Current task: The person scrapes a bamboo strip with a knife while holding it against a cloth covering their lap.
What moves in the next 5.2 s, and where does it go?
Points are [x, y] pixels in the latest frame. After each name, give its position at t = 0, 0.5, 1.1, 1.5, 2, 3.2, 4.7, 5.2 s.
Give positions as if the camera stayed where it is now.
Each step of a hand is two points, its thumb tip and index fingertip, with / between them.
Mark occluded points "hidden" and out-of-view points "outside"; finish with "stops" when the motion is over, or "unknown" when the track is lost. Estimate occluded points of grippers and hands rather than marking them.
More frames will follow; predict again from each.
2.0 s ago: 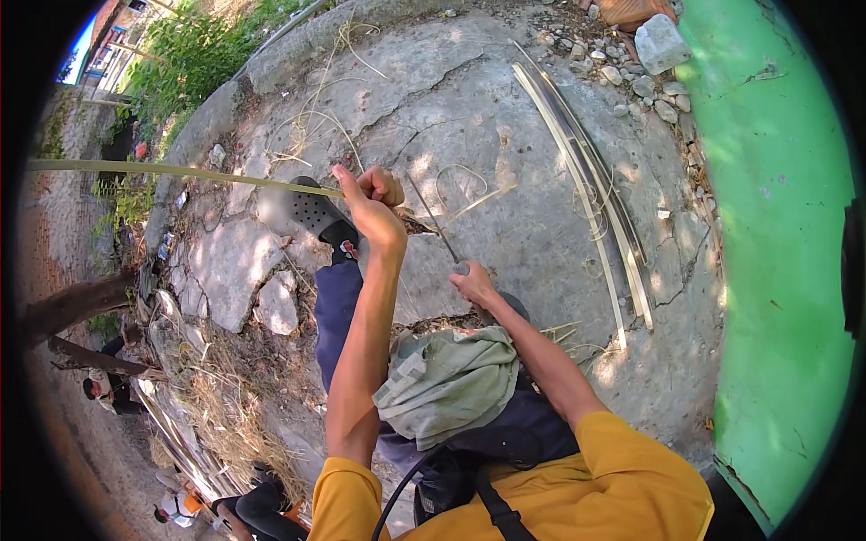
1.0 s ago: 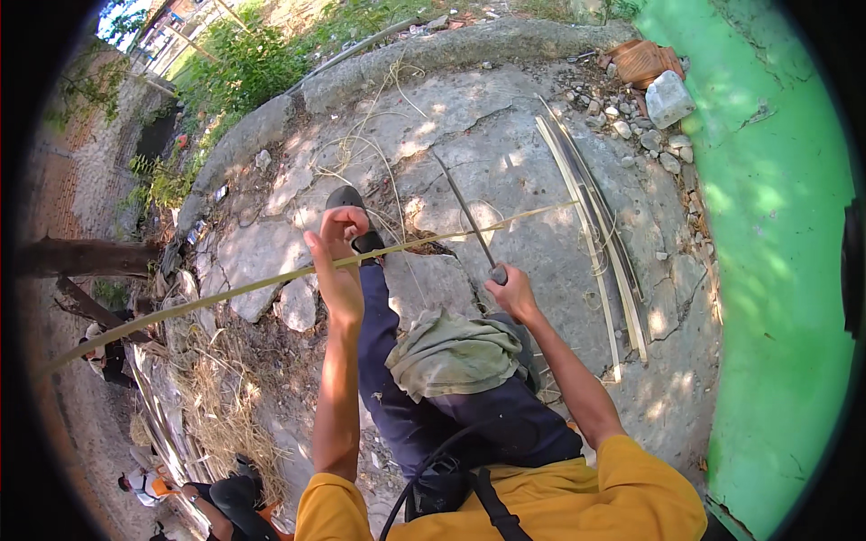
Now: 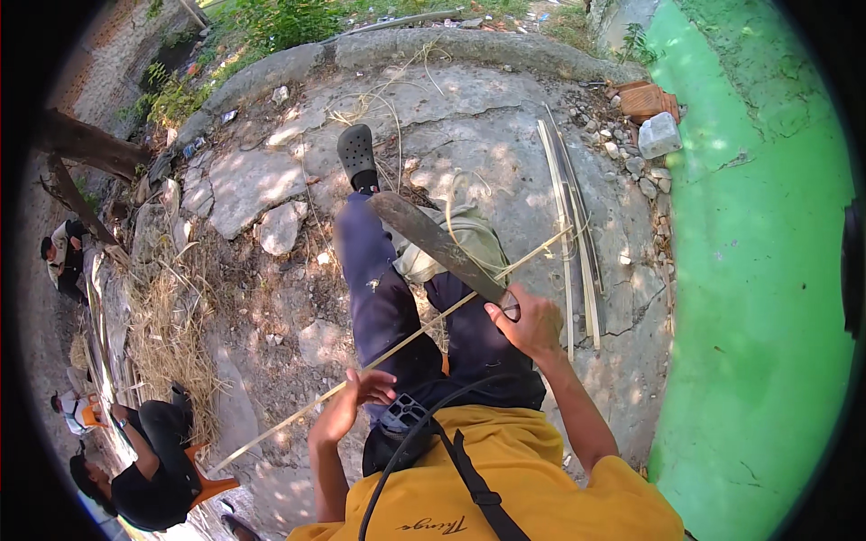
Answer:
long machete knife: [447, 252] [437, 251] [484, 178] [495, 194] [492, 239] [434, 236] [421, 238] [436, 230]
thin bamboo strip: [399, 345] [437, 325] [419, 254] [414, 324] [422, 348] [446, 281] [438, 285] [436, 301]
pale green cloth: [453, 243] [453, 243] [461, 246] [457, 257] [466, 277] [468, 254] stops
left hand: [353, 367]/[390, 378] [443, 332]/[424, 316] [456, 245]/[438, 241] [473, 310]/[458, 306] [485, 339]/[470, 336] [466, 274]/[466, 282] [450, 272]/[447, 282] [436, 297]/[433, 307]
right hand: [486, 305]/[508, 301] [479, 305]/[505, 299] [518, 251]/[533, 255] [526, 276]/[538, 276] [527, 317]/[539, 309] [478, 287]/[503, 290] [465, 284]/[491, 290] [473, 280]/[496, 288]

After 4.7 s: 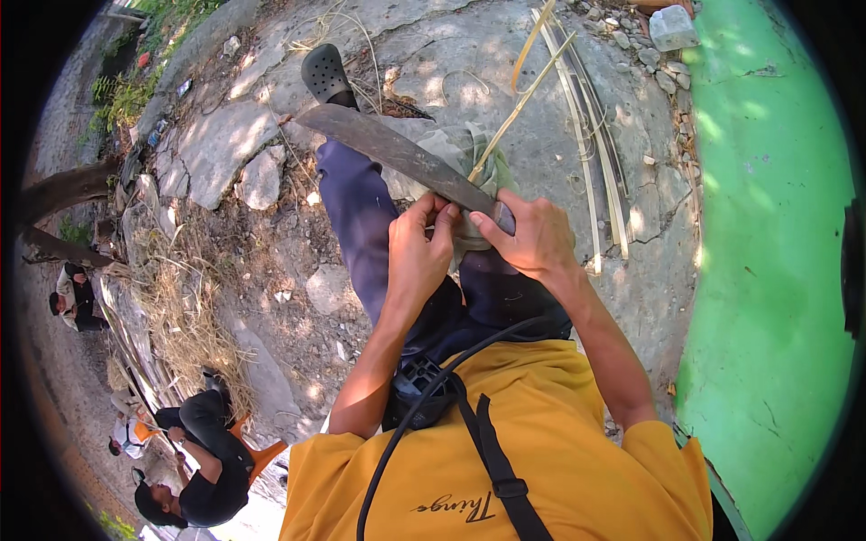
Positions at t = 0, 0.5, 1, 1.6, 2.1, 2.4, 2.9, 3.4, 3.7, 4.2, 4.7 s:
long machete knife: [410, 161] [426, 148] [430, 135] [435, 132] [444, 134] [431, 137] [479, 109] [459, 128] [466, 123] [442, 154] [431, 160]
thin bamboo strip: [440, 216] [440, 236] [429, 238] [423, 251] [411, 264] [417, 249] [380, 297] [404, 273] [425, 255] [461, 228] [464, 216]
left hand: [453, 198]/[451, 209] [440, 231]/[438, 243] [435, 226]/[433, 238] [426, 240]/[423, 251] [425, 252]/[421, 260] [419, 244]/[415, 252] [382, 291]/[378, 297] [412, 274]/[405, 271] [440, 248]/[436, 250] [479, 208]/[478, 226] [475, 208]/[467, 226]
right hand: [473, 210]/[506, 211] [482, 204]/[511, 207] [487, 190]/[514, 199] [486, 197]/[515, 195] [494, 192]/[524, 199] [488, 194]/[521, 195] [510, 176]/[531, 179] [502, 193]/[522, 186] [507, 195]/[524, 185] [504, 209]/[525, 201] [498, 202]/[523, 200]

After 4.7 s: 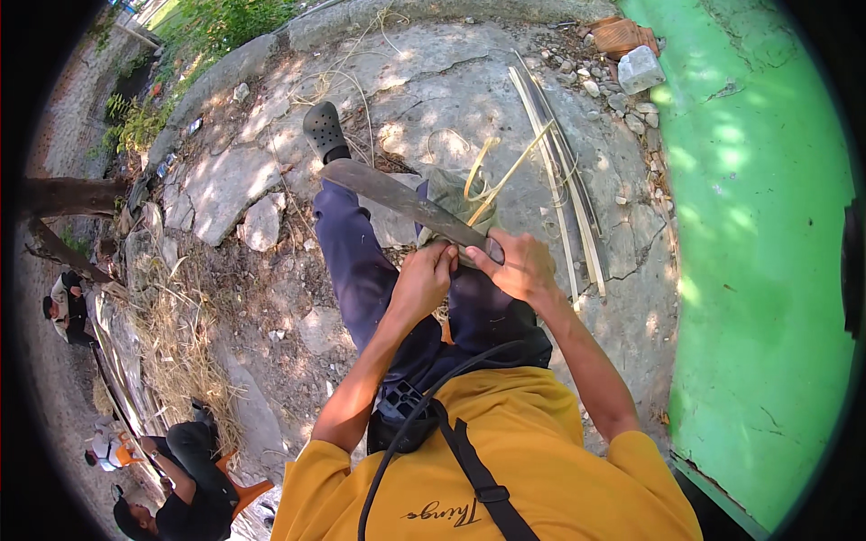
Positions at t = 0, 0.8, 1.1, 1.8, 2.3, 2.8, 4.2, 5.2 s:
long machete knife: [414, 207] [428, 186] [428, 188] [420, 188] [426, 186] [420, 197] [418, 201] [484, 157]
thin bamboo strip: [442, 254] [433, 269] [433, 270] [431, 266] [434, 277] [435, 262] [434, 287] [376, 259]
left hand: [451, 246]/[445, 263] [444, 250]/[437, 273] [448, 254]/[443, 277] [447, 249]/[444, 272] [446, 260]/[444, 284] [447, 247]/[445, 270] [450, 261]/[444, 285] [406, 224]/[394, 230]
right hand: [471, 241]/[495, 241] [470, 235]/[493, 233] [471, 236]/[497, 234] [465, 240]/[493, 240] [470, 239]/[497, 240] [466, 244]/[490, 238] [467, 243]/[490, 237] [515, 263]/[527, 243]

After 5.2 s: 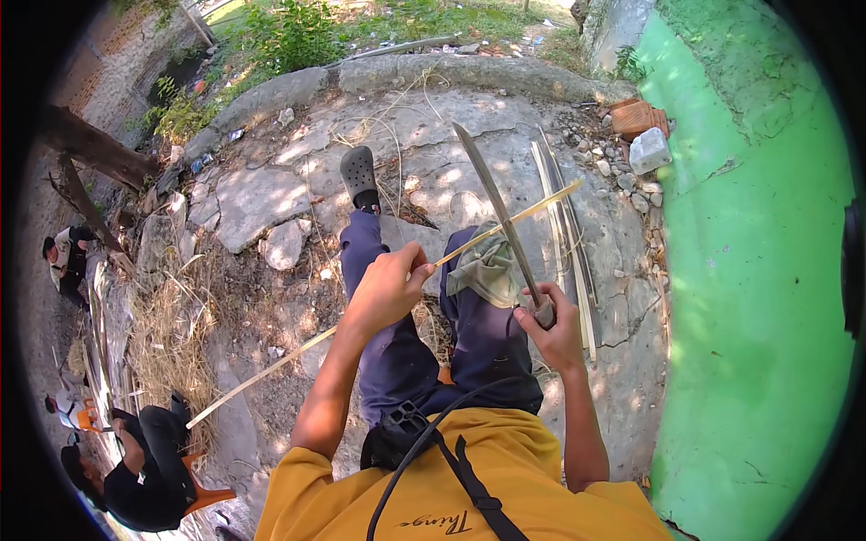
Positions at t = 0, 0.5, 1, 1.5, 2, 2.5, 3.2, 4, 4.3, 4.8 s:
long machete knife: [502, 216] [496, 173] [504, 175] [556, 199] [514, 189] [460, 151] [561, 142] [582, 170] [560, 173] [590, 171]
thin bamboo strip: [399, 288] [320, 277] [291, 270] [357, 235] [342, 252] [310, 198] [358, 280] [420, 288] [416, 290] [392, 262]
pale green cloth: [487, 268] [487, 268] [487, 268] [487, 268] [487, 268] [487, 268] [487, 268] [487, 268] [487, 268] [466, 270]
left hand: [430, 262]/[419, 266] [442, 266]/[433, 257] [428, 303]/[422, 275] [442, 374]/[435, 342] [469, 277]/[472, 262] [401, 224]/[397, 209] [428, 267]/[421, 253] [428, 300]/[430, 286] [432, 310]/[427, 299] [462, 283]/[456, 248]
right hand: [517, 309]/[529, 294] [510, 261]/[518, 246] [524, 269]/[544, 270] [558, 282]/[577, 288] [525, 278]/[544, 275] [485, 247]/[502, 237] [530, 227]/[540, 230] [549, 242]/[559, 234] [533, 242]/[543, 234] [546, 231]/[556, 221]

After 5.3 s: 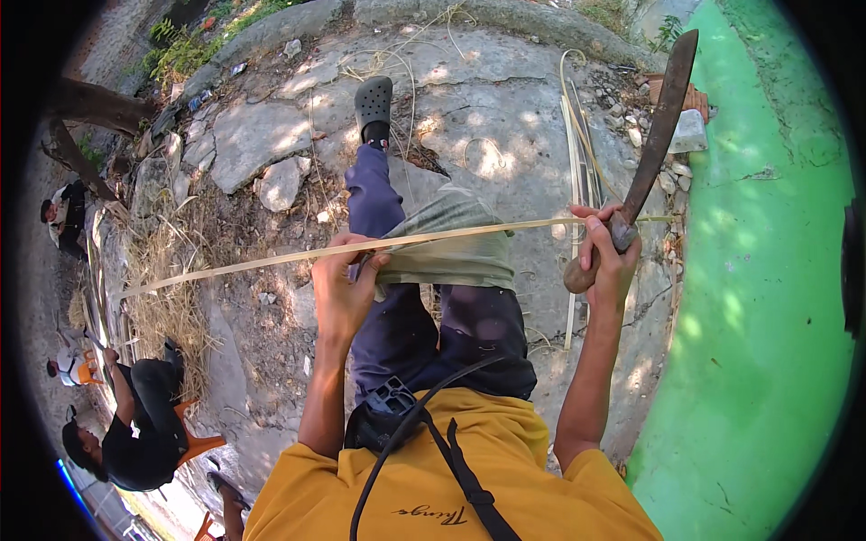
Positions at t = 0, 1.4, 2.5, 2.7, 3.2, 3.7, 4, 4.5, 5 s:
long machete knife: [649, 160] [483, 138] [430, 220] [428, 225] [425, 212] [420, 218] [421, 207] [422, 205] [430, 197]
thin bamboo strip: [406, 239] [426, 252] [456, 250] [458, 245] [451, 254] [459, 236] [461, 229] [450, 244] [449, 252]
left hand: [380, 253]/[379, 242] [427, 252]/[428, 261] [434, 278]/[431, 288] [435, 270]/[434, 281] [412, 297]/[410, 308] [438, 260]/[442, 270] [443, 245]/[450, 253] [432, 256]/[439, 262] [428, 274]/[434, 286]
right hand: [590, 215]/[600, 214] [506, 224]/[523, 205] [480, 278]/[505, 259] [474, 275]/[502, 255] [475, 267]/[503, 249] [477, 269]/[505, 254] [473, 256]/[500, 248] [473, 252]/[499, 250] [476, 248]/[499, 244]

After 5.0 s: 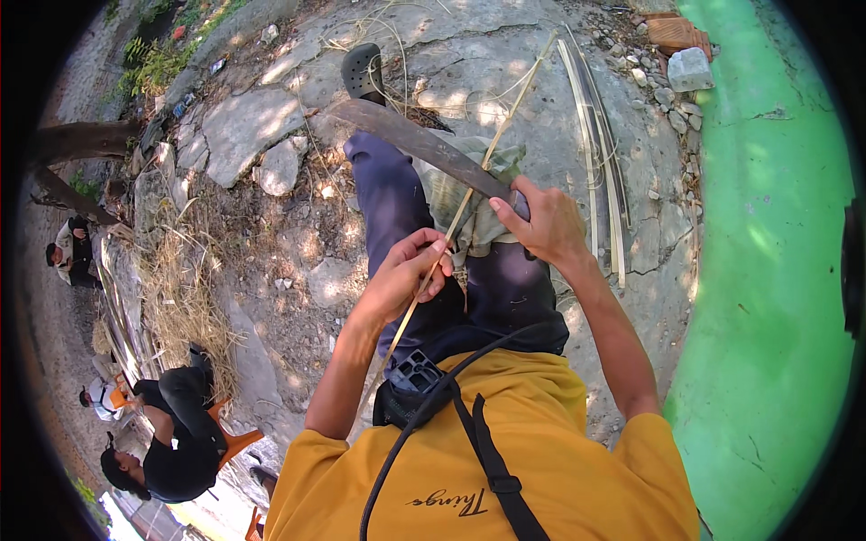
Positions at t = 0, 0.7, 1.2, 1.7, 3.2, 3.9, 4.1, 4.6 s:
thin bamboo strip: [463, 207] [468, 200] [465, 210] [450, 233] [454, 239] [473, 210] [464, 213] [459, 227]
left hand: [443, 233]/[451, 245] [448, 228]/[452, 237] [449, 235]/[452, 246] [428, 253]/[432, 267] [432, 276]/[437, 289] [467, 205]/[471, 219] [457, 212]/[460, 224] [467, 204]/[469, 221]

